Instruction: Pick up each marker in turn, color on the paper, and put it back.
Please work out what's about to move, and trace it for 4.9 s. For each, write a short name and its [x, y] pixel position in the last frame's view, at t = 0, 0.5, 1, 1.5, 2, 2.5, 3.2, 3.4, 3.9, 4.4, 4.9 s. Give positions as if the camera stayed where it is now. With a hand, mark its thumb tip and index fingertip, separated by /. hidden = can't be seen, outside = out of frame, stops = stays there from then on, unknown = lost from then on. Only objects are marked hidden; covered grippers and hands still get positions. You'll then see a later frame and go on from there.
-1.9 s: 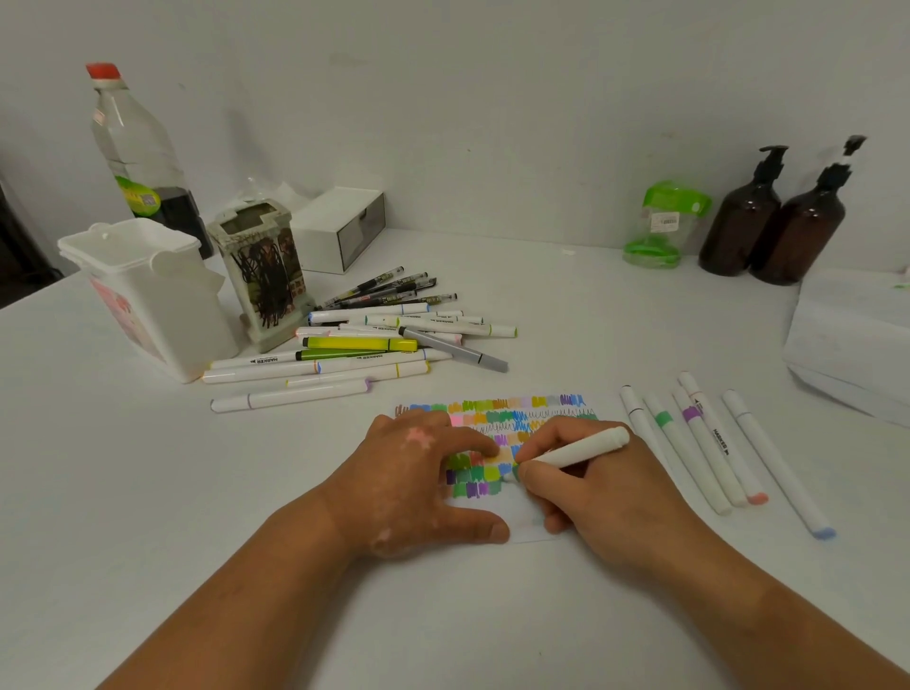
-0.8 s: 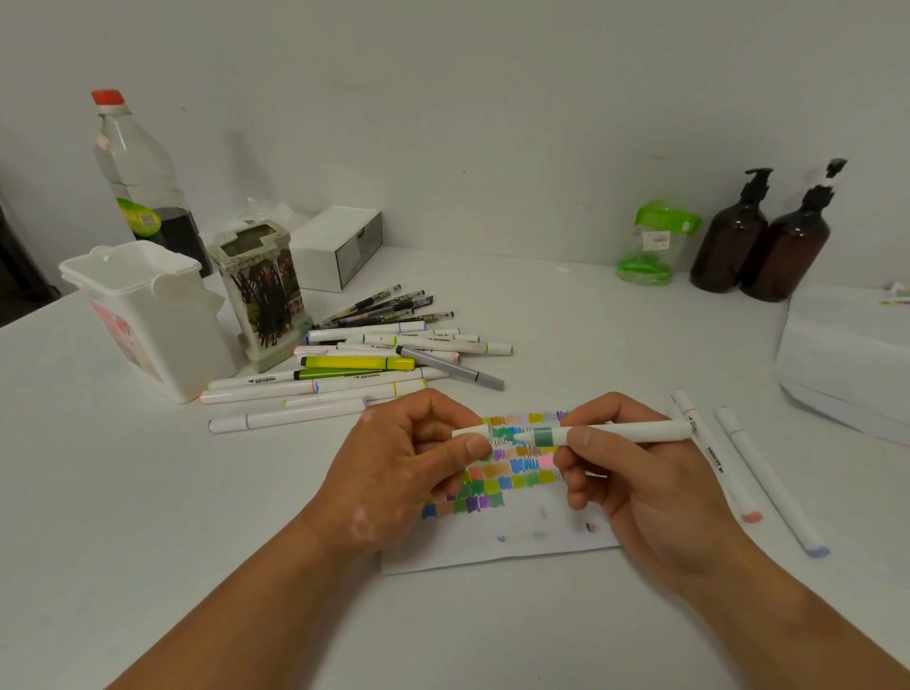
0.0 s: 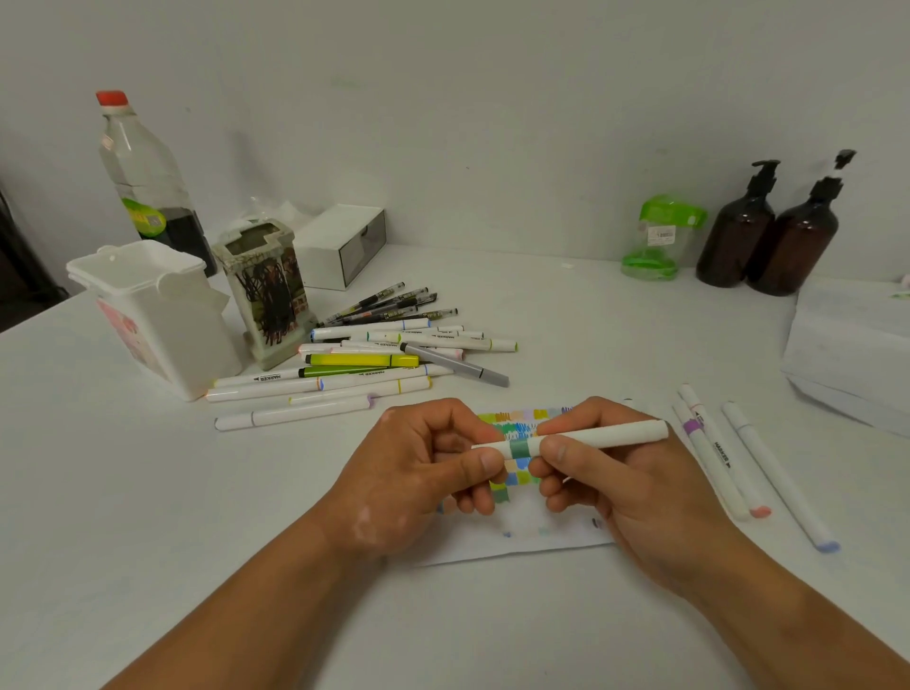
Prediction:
white marker with teal band: [572, 441] [597, 488] [704, 464] [694, 462] stops
white marker with purple tip: [294, 414] [294, 414] [294, 414] [297, 411] [336, 408] [510, 420] [548, 451] [592, 432] [583, 454] [572, 461] [571, 469]
left hand: [502, 456]/[500, 450] [503, 461]/[508, 418] [478, 443]/[482, 429] [349, 405]/[348, 382] [360, 405]/[361, 392] [455, 414]/[460, 386] [517, 486]/[514, 444] [524, 557]/[506, 462] [515, 547]/[490, 459] stops
right hand: [535, 446]/[542, 440] [571, 469]/[570, 462] [680, 418]/[687, 425] [553, 482]/[552, 473] [550, 501]/[563, 520] [542, 454]/[552, 438] [526, 464]/[521, 449] [572, 423]/[565, 440] [530, 446]/[524, 465] [510, 480]/[507, 485] [512, 491]/[510, 496]

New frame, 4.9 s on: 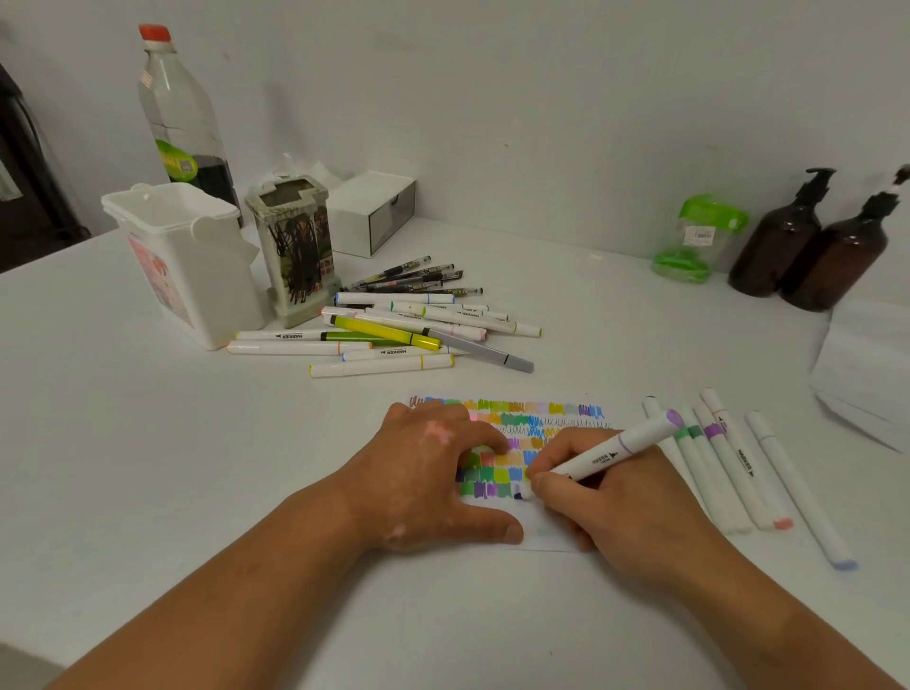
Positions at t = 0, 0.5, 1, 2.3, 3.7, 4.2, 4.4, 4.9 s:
white marker with purple tip: [603, 455] [600, 454] [605, 450] [663, 409] [624, 465] [746, 461] [741, 463] [729, 468]
white marker with yellow tip: [381, 366] [381, 366] [381, 366] [381, 366] [381, 366] [381, 366] [381, 366] [403, 366]
paper with colored swatches: [510, 472] [510, 472] [510, 472] [510, 472] [510, 472] [510, 472] [510, 472] [524, 497]
left hand: [530, 529]/[513, 440] [531, 527]/[511, 439] [529, 528]/[511, 439] [497, 408]/[491, 391] [516, 474]/[510, 405] [505, 494]/[505, 432] [474, 440]/[470, 422] [386, 365]/[391, 346]
right hand: [531, 473]/[530, 477] [528, 472]/[528, 481] [535, 463]/[537, 470] [619, 416]/[597, 407] [600, 453]/[588, 422] [706, 429]/[716, 418] [646, 426]/[647, 414] [570, 529]/[564, 513]

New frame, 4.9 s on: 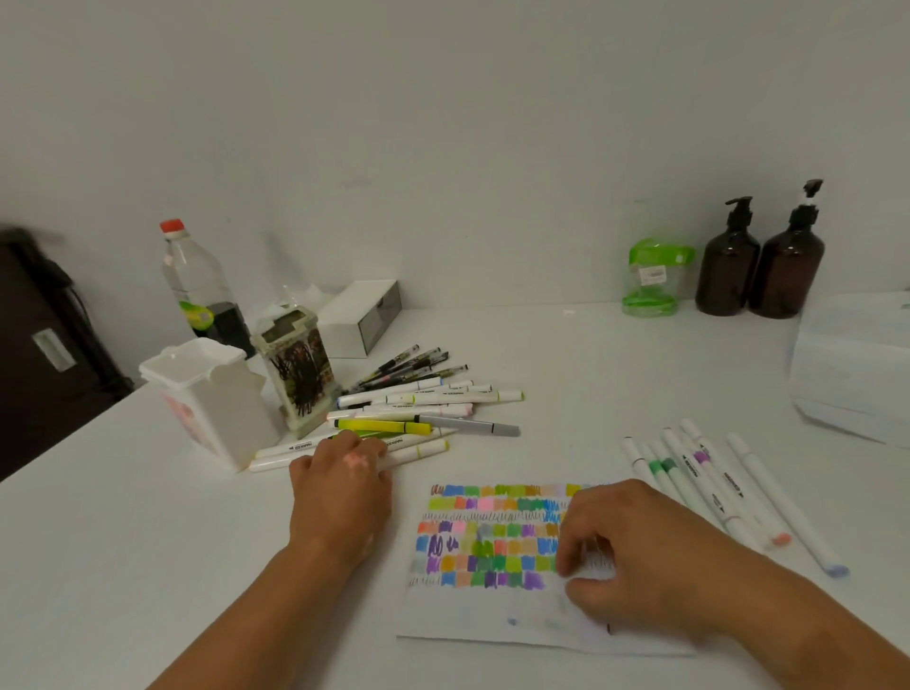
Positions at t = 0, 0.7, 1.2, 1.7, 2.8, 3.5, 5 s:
white marker with yellow tip: [394, 457] [494, 460] [516, 477] [572, 479] [589, 536] [592, 534] [575, 444]
paper with colored swatches: [529, 559] [500, 550] stops
left hand: [384, 457]/[387, 438] [495, 467]/[497, 448] [475, 495]/[485, 472] [537, 547]/[531, 488] [503, 598]/[517, 523] [502, 600]/[520, 521] [494, 473]/[500, 459]
right hand: [562, 583]/[557, 568] [524, 527]/[544, 486] [571, 469]/[570, 477] [544, 497]/[555, 490] [539, 557]/[534, 555] [544, 555]/[542, 559] [554, 446]/[543, 444]

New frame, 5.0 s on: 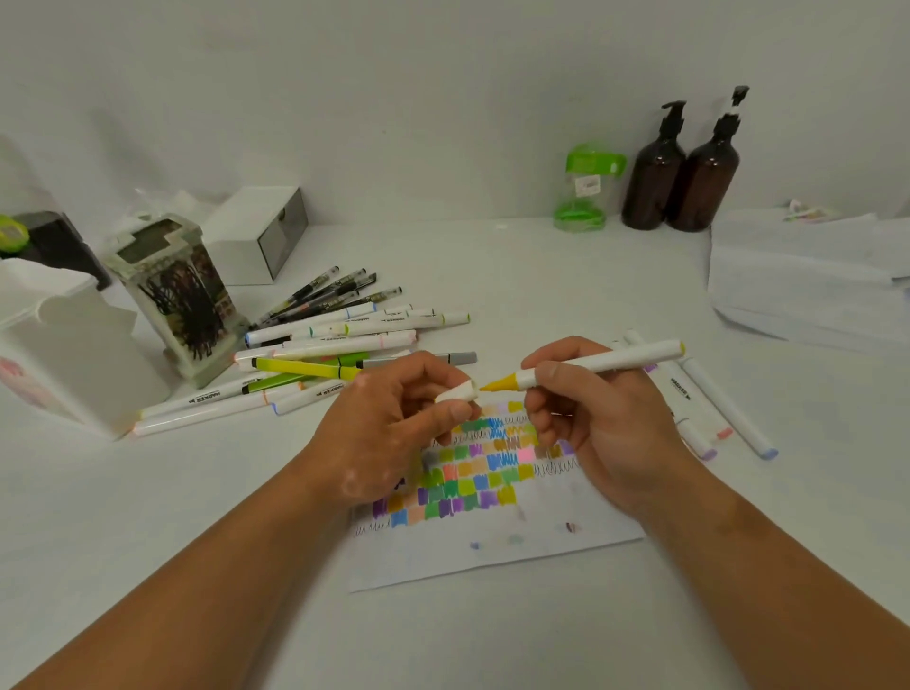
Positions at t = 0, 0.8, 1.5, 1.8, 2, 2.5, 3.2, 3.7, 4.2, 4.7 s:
white marker with yellow tip: [586, 366] [505, 386] [612, 425] [615, 418] [640, 408] stops
neon yellow marker with black end: [309, 368] [309, 368] [309, 368] [309, 368] [309, 368] [327, 368] [385, 349] [479, 396] [519, 409] [542, 419]
left hand: [470, 405]/[474, 389] [440, 396]/[458, 377] [461, 482]/[461, 426] [461, 483]/[460, 424] [455, 481]/[456, 422] [334, 375]/[347, 356] [376, 334]/[372, 322] [455, 406]/[480, 393] [496, 435]/[507, 408] [489, 502]/[476, 410]
right hand: [540, 369]/[524, 369] [554, 363]/[493, 372] [584, 389]/[605, 364] [584, 397]/[633, 348] [622, 381]/[668, 353] [573, 368]/[603, 335] [488, 422]/[495, 409] [514, 393]/[515, 380] [495, 419]/[504, 413] [496, 437]/[499, 444]

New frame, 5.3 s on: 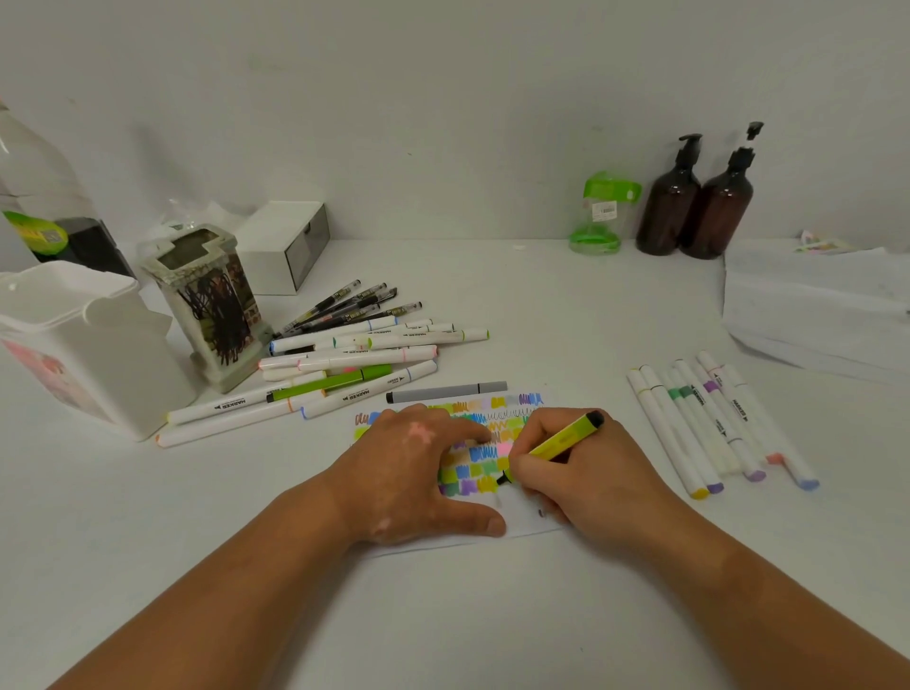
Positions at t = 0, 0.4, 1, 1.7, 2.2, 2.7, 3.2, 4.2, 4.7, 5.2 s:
neon yellow marker with black end: [555, 445] [558, 446] [610, 400] [599, 396] [553, 410] [528, 436] [607, 435] [613, 399] stops
grey marker with black end: [446, 393] [446, 393] [446, 393] [446, 393] [446, 393] [446, 393] [446, 393] [476, 365] [510, 406] [553, 414]
left hand: [509, 521]/[496, 424] [507, 525]/[494, 428] [471, 423]/[472, 394] [477, 422]/[490, 413] [480, 423]/[498, 412] [462, 419]/[481, 405] [431, 391]/[440, 371] [478, 399]/[488, 380] [481, 419]/[497, 406] [516, 422]/[532, 415]
right hand: [513, 463]/[518, 469] [514, 460]/[523, 469] [555, 408]/[565, 415] [567, 405]/[564, 406] [534, 412]/[530, 408] [557, 420]/[523, 425] [583, 415]/[581, 405] [495, 425]/[513, 408] [527, 416]/[531, 397] [516, 430]/[522, 419]

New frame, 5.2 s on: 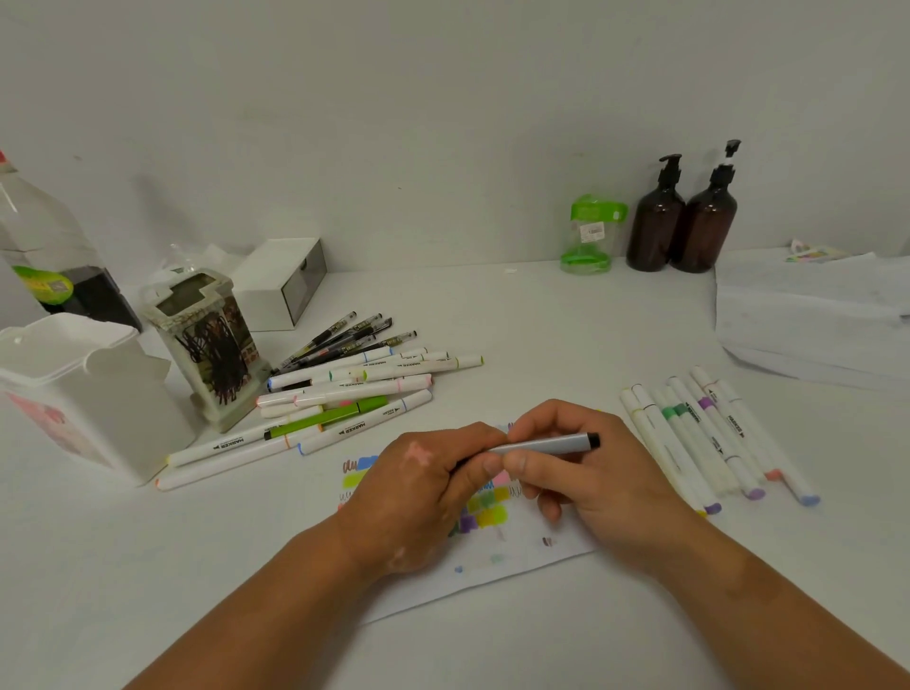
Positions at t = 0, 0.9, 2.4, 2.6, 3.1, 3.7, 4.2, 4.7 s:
grey marker with black end: [530, 450] [550, 464] [553, 463] [556, 462] [597, 417] [579, 420] [532, 440] [527, 434]
left hand: [506, 452]/[523, 444] [496, 543]/[488, 445] [497, 543]/[487, 442] [497, 545]/[486, 443] [411, 432]/[453, 402] [459, 444]/[466, 440] [469, 449]/[486, 445] [460, 438]/[476, 428]
right hand: [505, 460]/[512, 449] [514, 479]/[513, 483] [518, 479]/[517, 483] [517, 478]/[518, 485] [547, 420]/[558, 431] [555, 426]/[545, 424] [514, 442]/[510, 434] [528, 422]/[505, 422]

